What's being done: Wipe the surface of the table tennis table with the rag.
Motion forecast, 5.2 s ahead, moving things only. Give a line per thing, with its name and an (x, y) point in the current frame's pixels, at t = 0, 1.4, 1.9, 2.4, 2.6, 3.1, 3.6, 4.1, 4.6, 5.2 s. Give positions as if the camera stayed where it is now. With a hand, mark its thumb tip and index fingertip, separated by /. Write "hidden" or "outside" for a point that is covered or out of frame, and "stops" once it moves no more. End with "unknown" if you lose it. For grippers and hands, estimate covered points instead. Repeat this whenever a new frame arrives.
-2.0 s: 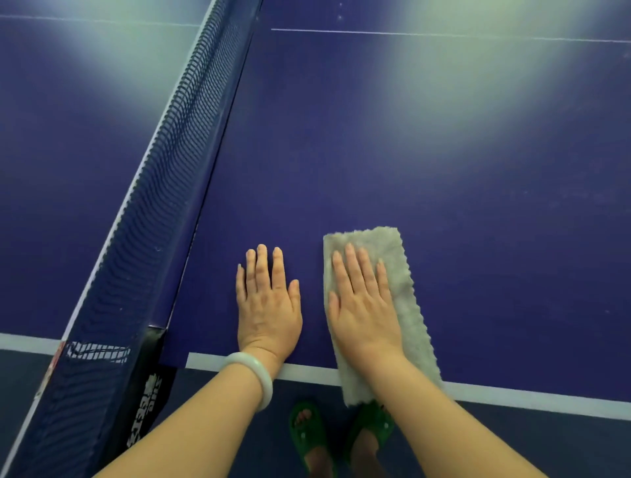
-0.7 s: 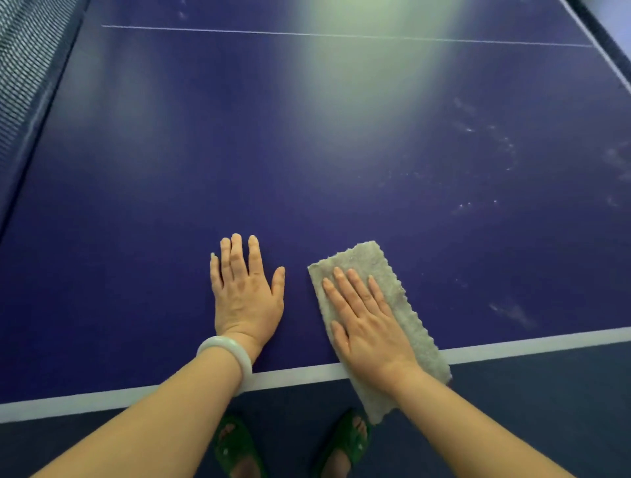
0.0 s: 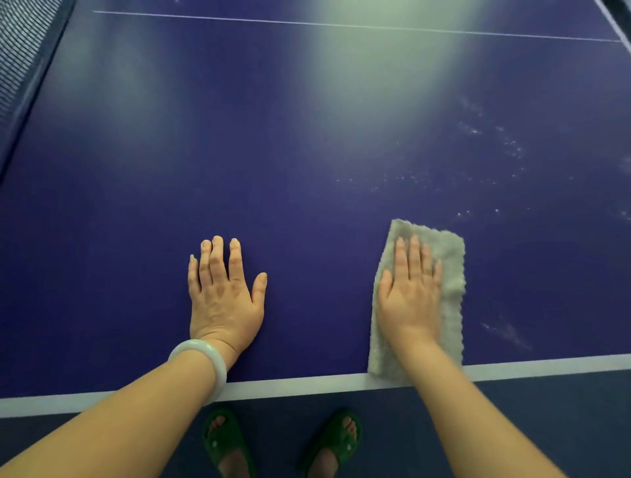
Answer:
gray rag with scalloped edges: (419, 301) (441, 318) (511, 300) (552, 289) (517, 330) (492, 306) (482, 317) (497, 289) (520, 296) (515, 293)
left hand: (259, 273)/(229, 243) (314, 273)/(301, 240) (385, 274)/(352, 237) (382, 273)/(352, 237) (381, 270)/(350, 238) (381, 272)/(351, 237) (384, 273)/(351, 239) stops
right hand: (392, 271)/(407, 240) (412, 288)/(426, 254) (485, 275)/(489, 244) (520, 265)/(518, 235) (479, 321)/(460, 289) (455, 283)/(451, 251) (437, 298)/(436, 262) (468, 256)/(482, 229) (501, 261)/(521, 240) (481, 267)/(492, 237)

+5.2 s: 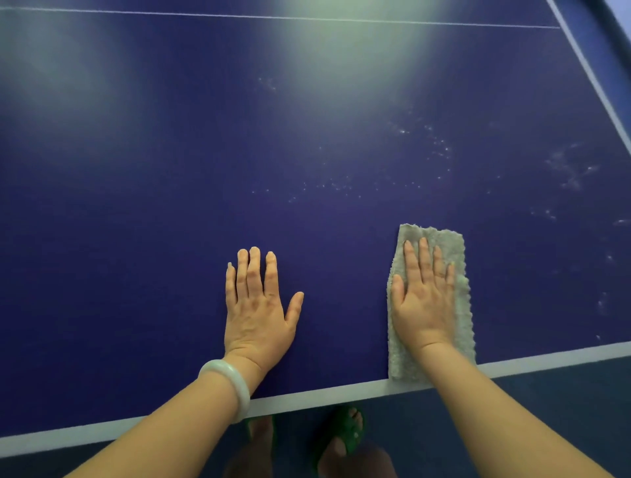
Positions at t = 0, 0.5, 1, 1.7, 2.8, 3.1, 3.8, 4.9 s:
gray rag with scalloped edges: (431, 303) (457, 319) (482, 317) (529, 294) (562, 281) (605, 299) (587, 289) outside
left hand: (295, 292)/(264, 258) (384, 292)/(353, 261) (388, 292)/(353, 260) (389, 291)/(353, 258) (472, 270)/(429, 240) (473, 270)/(430, 240) (464, 271)/(428, 243) (543, 268)/(514, 238)
right hand: (399, 277)/(413, 245) (415, 305)/(415, 267) (441, 304)/(437, 267) (492, 276)/(490, 243) (533, 255)/(537, 225) (566, 280)/(563, 248) (550, 271)/(550, 238) (618, 254)/(613, 224)

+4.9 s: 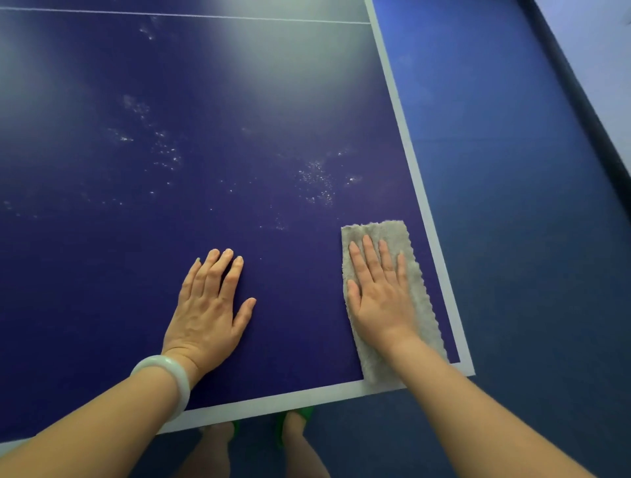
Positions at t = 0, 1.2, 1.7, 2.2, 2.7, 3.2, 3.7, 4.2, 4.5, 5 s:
gray rag with scalloped edges: (390, 300) (387, 286) (416, 242) (401, 267) (357, 232) (359, 239) (338, 229) (318, 214) (275, 248) (275, 243)
left hand: (249, 298)/(236, 261) (312, 298)/(307, 264) (312, 298)/(307, 264) (235, 278)/(214, 247) (223, 281)/(204, 248) stops
right hand: (355, 279)/(359, 243) (351, 265)/(351, 231) (393, 221)/(394, 192) (369, 245)/(370, 213) (325, 210)/(330, 180) (328, 218)/(336, 188) (300, 215)/(300, 185) (279, 201)/(279, 172) (230, 251)/(216, 225) (226, 240)/(220, 208)

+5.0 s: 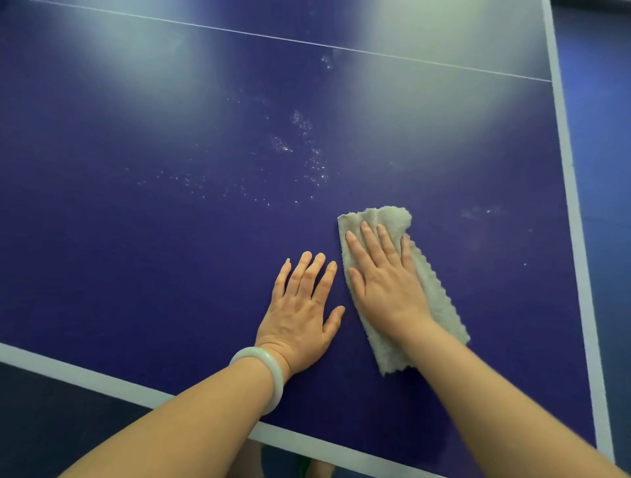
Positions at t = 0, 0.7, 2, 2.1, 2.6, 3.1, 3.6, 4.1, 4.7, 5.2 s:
gray rag with scalloped edges: (399, 286) (430, 277) (549, 213) (544, 246) (547, 197) (485, 221) (445, 258) (385, 286) (327, 259) (286, 292)
left hand: (338, 306)/(328, 266) (371, 253)/(359, 226) (390, 227)/(372, 204) (390, 228)/(372, 205) (390, 229)/(372, 203) (388, 228)/(373, 203) (389, 228)/(376, 208) (250, 249)/(247, 220) (249, 249)/(247, 220) (112, 226)/(94, 209)
right hand: (353, 267)/(353, 234) (394, 249)/(403, 217) (526, 187)/(533, 163) (511, 219)/(515, 190) (520, 172)/(528, 150) (454, 198)/(461, 172) (416, 229)/(430, 206) (363, 254)/(387, 228) (296, 235)/(312, 205) (255, 267)/(272, 235)

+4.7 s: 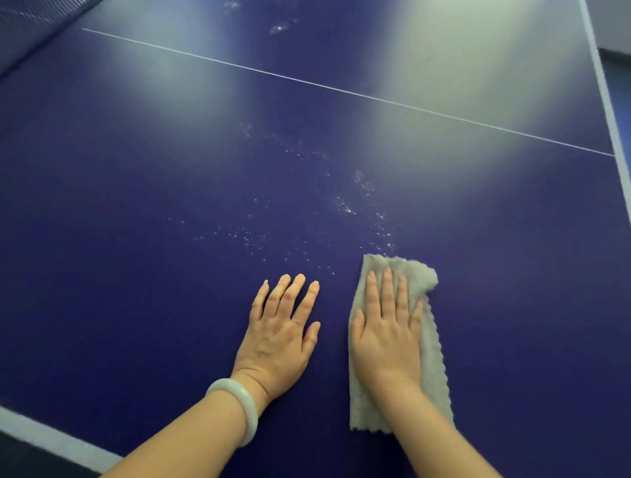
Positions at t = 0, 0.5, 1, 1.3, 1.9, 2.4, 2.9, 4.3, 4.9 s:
gray rag with scalloped edges: (398, 342) (356, 379) (328, 358) (289, 273) (283, 232) (261, 236) (299, 244) (327, 151) (343, 141)
left hand: (313, 323)/(308, 287) (164, 285)/(145, 264) (163, 283)/(145, 260) (163, 283)/(146, 261) (165, 283)/(147, 259) (163, 282)/(147, 260) (167, 247)/(158, 232) (193, 181)/(175, 163) (192, 182)/(175, 163)
right hand: (363, 310)/(379, 276) (319, 345)/(336, 307) (290, 339)/(297, 299) (250, 260)/(253, 227) (249, 216)/(254, 189) (222, 227)/(219, 199) (266, 227)/(274, 197) (311, 126)/(330, 111) (325, 117)/(347, 106)

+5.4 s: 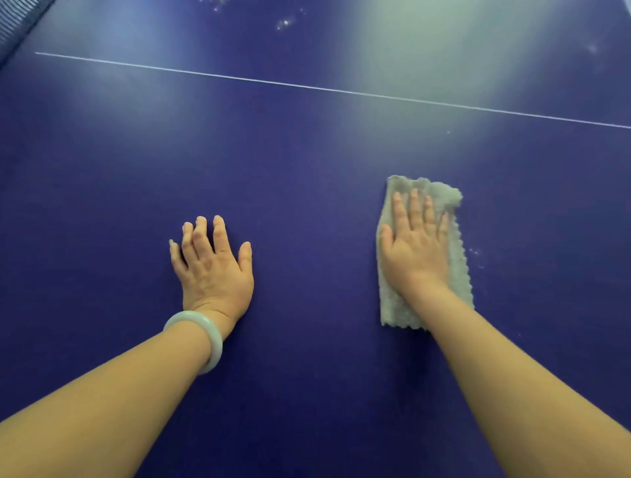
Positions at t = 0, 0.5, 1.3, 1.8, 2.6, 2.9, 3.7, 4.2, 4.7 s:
gray rag with scalloped edges: (424, 252) (437, 291) (473, 298) (470, 253) (477, 223) (430, 162) (535, 176) (524, 205) (527, 306)
left hand: (242, 247)/(212, 222) (254, 247)/(230, 220) (366, 263)/(335, 234) (368, 262)/(337, 232) (384, 223)/(356, 197) (389, 221)/(355, 198) (384, 224)/(354, 197) (381, 223)/(353, 197) (385, 285)/(357, 259)
right hand: (389, 225)/(403, 194) (394, 272)/(393, 233) (428, 291)/(410, 253) (428, 239)/(416, 205) (437, 207)/(424, 175) (398, 148)/(391, 122) (516, 149)/(528, 129) (496, 178)/(505, 152) (505, 275)/(519, 242)

